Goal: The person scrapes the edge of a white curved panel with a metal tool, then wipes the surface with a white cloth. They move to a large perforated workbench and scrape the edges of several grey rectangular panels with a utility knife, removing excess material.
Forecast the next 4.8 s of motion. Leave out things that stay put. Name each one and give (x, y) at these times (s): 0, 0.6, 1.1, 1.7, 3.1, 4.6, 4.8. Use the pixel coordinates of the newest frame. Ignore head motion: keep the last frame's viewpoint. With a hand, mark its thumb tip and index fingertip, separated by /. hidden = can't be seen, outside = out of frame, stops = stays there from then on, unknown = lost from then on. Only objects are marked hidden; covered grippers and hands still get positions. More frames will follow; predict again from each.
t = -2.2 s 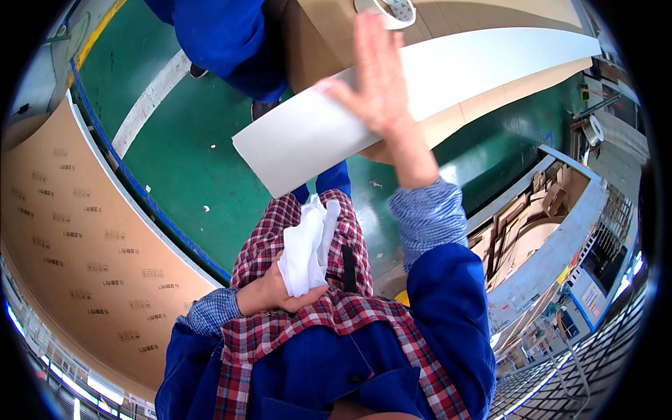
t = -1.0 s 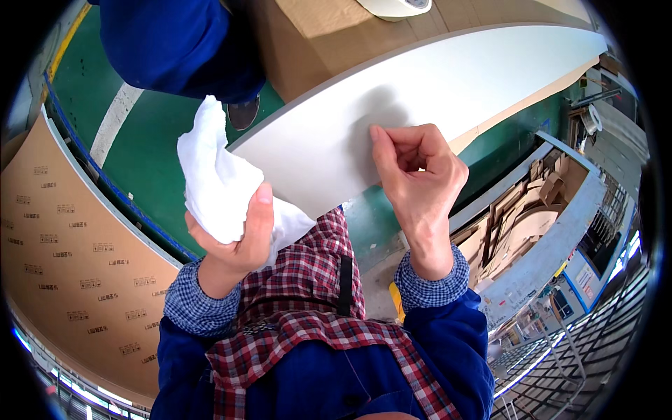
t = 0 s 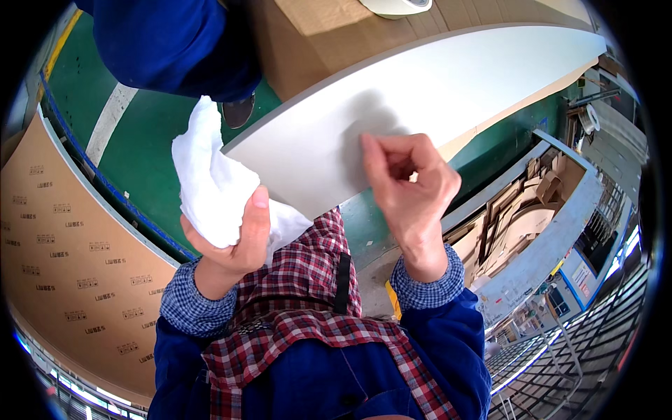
white wiping cloth: (220, 191) (218, 191) (219, 191) (216, 190) (220, 192) (292, 268) (344, 278)
left hand: (253, 193)/(205, 117) (257, 192)/(198, 119) (251, 190)/(202, 117) (254, 190)/(199, 116) (256, 186)/(199, 116) (290, 327)/(319, 314) (324, 337)/(345, 300)
right hand: (365, 143)/(379, 150) (366, 138)/(380, 144) (350, 154)/(363, 159) (300, 218)/(306, 220) (358, 175)/(363, 139) (382, 203)/(356, 184) (414, 198)/(401, 174)

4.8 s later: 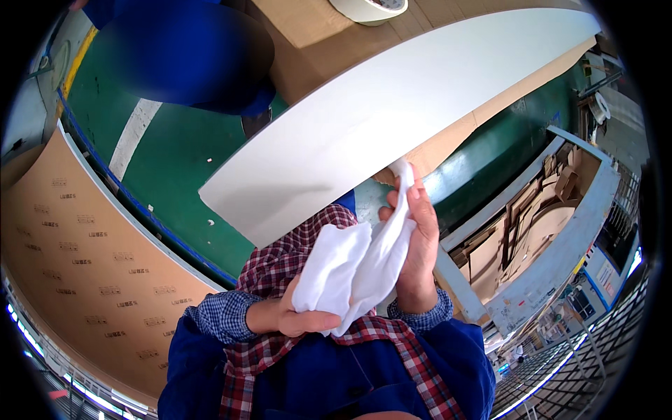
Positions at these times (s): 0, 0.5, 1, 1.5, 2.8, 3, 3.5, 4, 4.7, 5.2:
white wiping cloth: (352, 268) (356, 239) (341, 248) (355, 240) (259, 286) (295, 304) (318, 293) (313, 301) (317, 301) (503, 113)
left hand: (332, 324)/(354, 289) (361, 306)/(368, 292) (362, 303)/(363, 290) (369, 299)/(371, 285) (266, 281)/(264, 262) (285, 285)/(300, 260) (296, 301)/(306, 272) (297, 319)/(303, 290) (328, 313)/(316, 286) (301, 294)/(314, 304)
right hand: (416, 189)/(404, 170) (389, 141)/(390, 121) (351, 174)/(339, 146) (373, 155)/(363, 125) (299, 312)/(272, 295) (328, 311)/(298, 307) (301, 178)/(320, 78) (341, 176)/(353, 104) (317, 283)/(292, 287) (504, 55)/(481, 48)

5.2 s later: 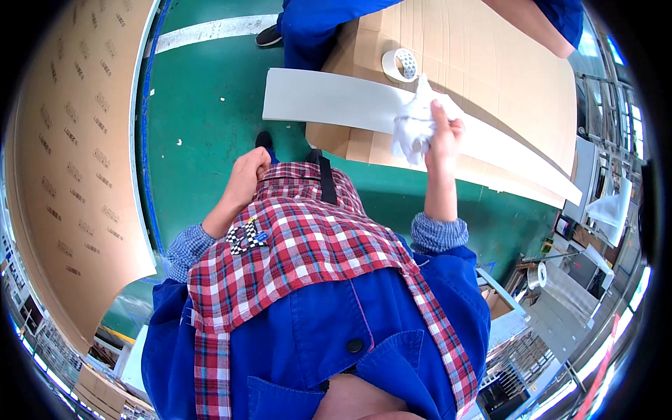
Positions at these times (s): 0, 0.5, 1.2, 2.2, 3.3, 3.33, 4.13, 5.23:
white wiping cloth: (418, 126) (340, 92) (308, 93) (412, 103) (355, 81) (331, 87) (366, 150) (272, 122)
left hand: (262, 154)/(261, 169) (243, 131)/(289, 112) (276, 167)/(284, 145) (246, 169)/(256, 161) (262, 155)/(269, 156) (264, 154)/(270, 155) (293, 128)/(304, 131) (260, 121)/(270, 117)
right hand: (427, 100)/(421, 97) (322, 116)/(304, 105) (300, 107)/(283, 97) (415, 118)/(402, 105) (363, 102)/(356, 84) (338, 104)/(328, 86) (383, 145)/(376, 133) (288, 137)/(302, 111)

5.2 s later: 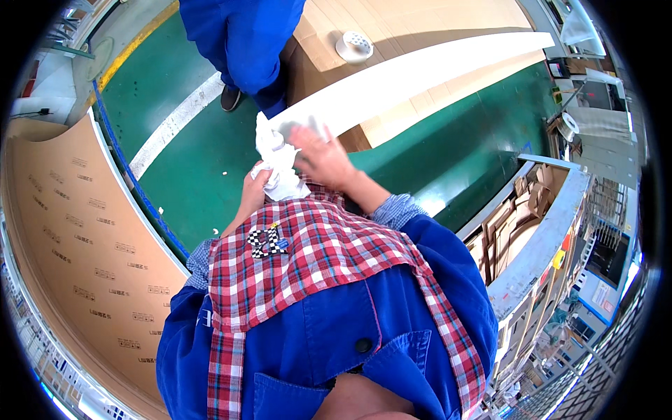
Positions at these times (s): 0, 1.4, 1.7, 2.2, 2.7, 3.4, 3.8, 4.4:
white wiping cloth: (277, 163) (327, 179) (321, 177) (326, 176) (324, 169) (343, 163) (353, 160) (351, 162)
left hand: (268, 170)/(273, 161) (277, 135)/(282, 137) (323, 151)/(327, 157) (340, 183)/(331, 168) (336, 182)/(327, 163) (338, 164)/(328, 163) (338, 176)/(324, 179) (337, 184)/(318, 191)
right hand: (299, 165)/(293, 138) (372, 166)/(353, 162) (326, 197)/(317, 183) (329, 194)/(321, 188) (328, 190)/(320, 186) (362, 150)/(352, 148) (368, 143)/(371, 136) (365, 159)/(370, 147)

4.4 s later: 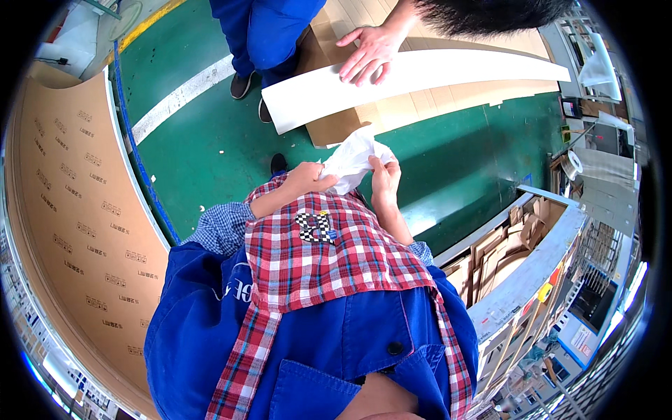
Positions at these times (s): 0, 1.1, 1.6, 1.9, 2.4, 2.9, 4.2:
white wiping cloth: (354, 160) (360, 163) (369, 158) (371, 152) (375, 152) (353, 165) (508, 258)
left hand: (337, 179)/(315, 183) (341, 184)/(323, 185) (347, 181)/(334, 188) (355, 187)/(345, 192) (362, 188)/(350, 197) (362, 198)/(353, 205) (471, 205)/(473, 207)
right hand: (369, 159)/(376, 149) (377, 162)/(381, 153) (390, 112)/(386, 112) (384, 103)/(381, 89) (404, 108)/(396, 91) (364, 144)/(350, 129) (519, 272)/(514, 260)

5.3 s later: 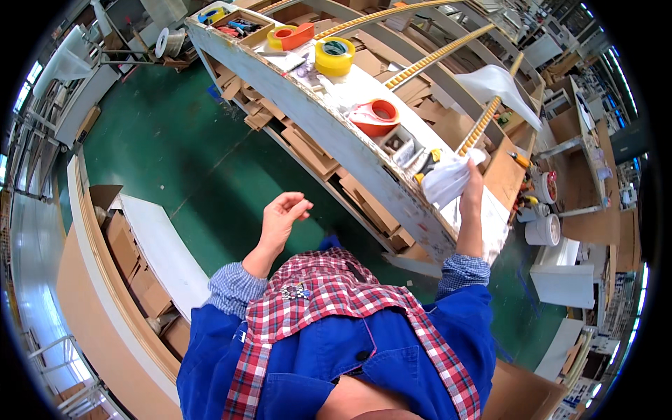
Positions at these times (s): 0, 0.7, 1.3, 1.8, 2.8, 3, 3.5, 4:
white wiping cloth: (447, 180) (422, 161) (416, 140) stops
small white rag: hidden hidden (465, 209) (465, 209) (476, 163) (450, 103) (365, 117) (415, 186)
pinkish-white rag: hidden hidden (475, 228) (475, 228) (460, 189) (454, 164) (424, 169) (427, 166)
left hand: (305, 201)/(304, 196) (281, 54)/(276, 63) (260, 65)/(259, 64) (276, 56)/(266, 61) (464, 154)/(469, 137) (444, 105)/(445, 108) (367, 97)/(370, 105) (419, 171)/(429, 172)
right hand: (471, 159)/(458, 160) (419, 168)/(427, 164) (395, 168)/(416, 167) (445, 215)/(460, 212) (477, 177)/(467, 179) (481, 160)/(468, 163) (421, 162)/(439, 163) (445, 206)/(453, 194)

